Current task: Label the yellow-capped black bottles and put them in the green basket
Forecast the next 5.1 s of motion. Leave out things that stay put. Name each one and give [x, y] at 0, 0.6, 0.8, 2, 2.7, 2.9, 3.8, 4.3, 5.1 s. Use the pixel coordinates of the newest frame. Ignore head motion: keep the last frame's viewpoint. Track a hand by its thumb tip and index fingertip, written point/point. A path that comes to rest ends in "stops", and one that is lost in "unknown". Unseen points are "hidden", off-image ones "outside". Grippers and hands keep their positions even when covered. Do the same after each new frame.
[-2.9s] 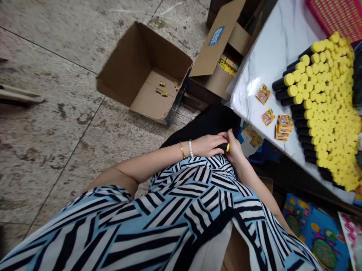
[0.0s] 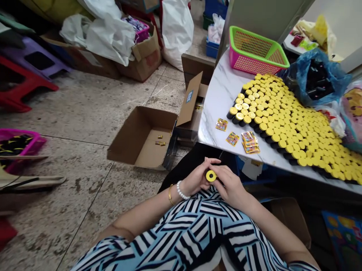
yellow-capped black bottle: [211, 176] [216, 168] [216, 171] [220, 136] [219, 136] [219, 136] [219, 136] [219, 136] [215, 161]
yellow printed label sleeve: [232, 139] [232, 139] [232, 139] [232, 139] [231, 140] [229, 140] [199, 166] [195, 166] [203, 158]
left hand: [209, 157]/[220, 163] [217, 179]/[220, 167] [219, 181]/[220, 171] [223, 143]/[219, 127] [204, 162]/[206, 162] [204, 162]/[206, 163] [196, 167]/[196, 167] [193, 162]/[192, 163] [200, 155]/[200, 158]
right hand: [214, 183]/[209, 166] [220, 165]/[217, 159] [216, 166]/[212, 158] [229, 153]/[230, 143] [234, 141]/[235, 137] [231, 142]/[233, 140] [198, 169]/[198, 171] [208, 163]/[208, 153] [213, 162]/[213, 156]

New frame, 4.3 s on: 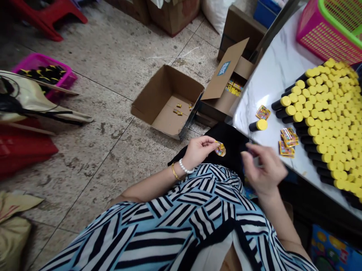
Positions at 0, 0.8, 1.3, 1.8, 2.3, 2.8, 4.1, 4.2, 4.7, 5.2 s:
yellow-capped black bottle: [259, 126] [243, 151] [243, 150] [246, 151] [235, 154] [240, 156] outside outside [331, 25] [292, 48]
yellow printed label sleeve: [221, 149] [234, 144] [233, 146] [241, 149] [236, 153] [242, 155] outside outside [334, 24] [294, 48]
green and pink nested basket: [334, 26] [334, 26] [334, 26] [334, 26] [334, 26] [334, 26] [334, 26] [334, 26] [342, 16] [327, 19]
left hand: [221, 145]/[218, 145] [232, 140]/[229, 143] [234, 141]/[231, 143] [236, 149]/[236, 136] [241, 163]/[240, 152] [249, 160]/[245, 150] [264, 119]/[270, 102] [264, 118]/[269, 103] [264, 115]/[267, 103] [267, 115]/[269, 103]
right hand: [241, 151]/[245, 141] [245, 152]/[245, 145] [243, 152]/[246, 146] [241, 156]/[250, 147] [242, 163]/[245, 154] [246, 164]/[250, 153] outside outside [328, 34]/[322, 35] [326, 51]/[315, 51]

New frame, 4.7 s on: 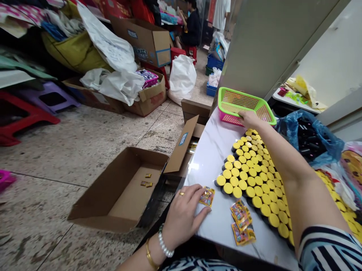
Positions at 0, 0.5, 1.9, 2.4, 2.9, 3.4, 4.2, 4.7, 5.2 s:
yellow-capped black bottle: [236, 119] [219, 133] stops
yellow printed label sleeve: [236, 119] [220, 133] stops
yellow printed label sleeve: [207, 196] [207, 196] [211, 199] [209, 216] [205, 242] [198, 242] [197, 236] [202, 250] [190, 251]
green and pink nested basket: [244, 108] [233, 115] [225, 123] stops
left hand: [207, 206]/[207, 190] [209, 206]/[208, 191] [210, 215]/[213, 206] [210, 230]/[211, 228] [193, 261]/[194, 253] [189, 261]/[189, 251] [185, 248]/[185, 243] [190, 267]/[191, 257] [179, 256]/[187, 251]
right hand: [240, 119]/[239, 118] [241, 132]/[236, 132] [235, 243]/[226, 233] [226, 246]/[226, 225] [207, 247]/[207, 256] [198, 253]/[197, 254] [199, 246]/[199, 250] [197, 261]/[197, 268] [229, 224]/[230, 216]

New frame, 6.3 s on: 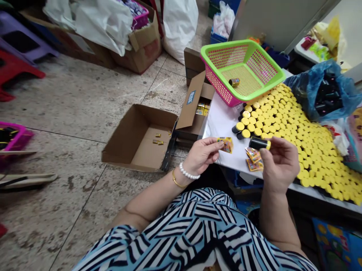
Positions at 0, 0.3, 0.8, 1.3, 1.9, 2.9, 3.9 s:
yellow printed label sleeve: [225, 145] [230, 147] [232, 152] [238, 157] [229, 162] [234, 165] [253, 84]
yellow-capped black bottle: [260, 144] [245, 148] [244, 155] [241, 158] [231, 163] [236, 166] [253, 84]
left hand: [226, 143]/[223, 145] [231, 146]/[227, 148] [233, 149]/[231, 150] [234, 168]/[231, 141] [237, 165]/[236, 158] [240, 158]/[234, 161] [232, 158]/[231, 155]
right hand: [258, 147]/[270, 139] [247, 152]/[253, 143] [246, 155]/[251, 150] [243, 165]/[251, 156] [236, 170]/[240, 160] [238, 172]/[239, 157] [261, 78]/[263, 78]

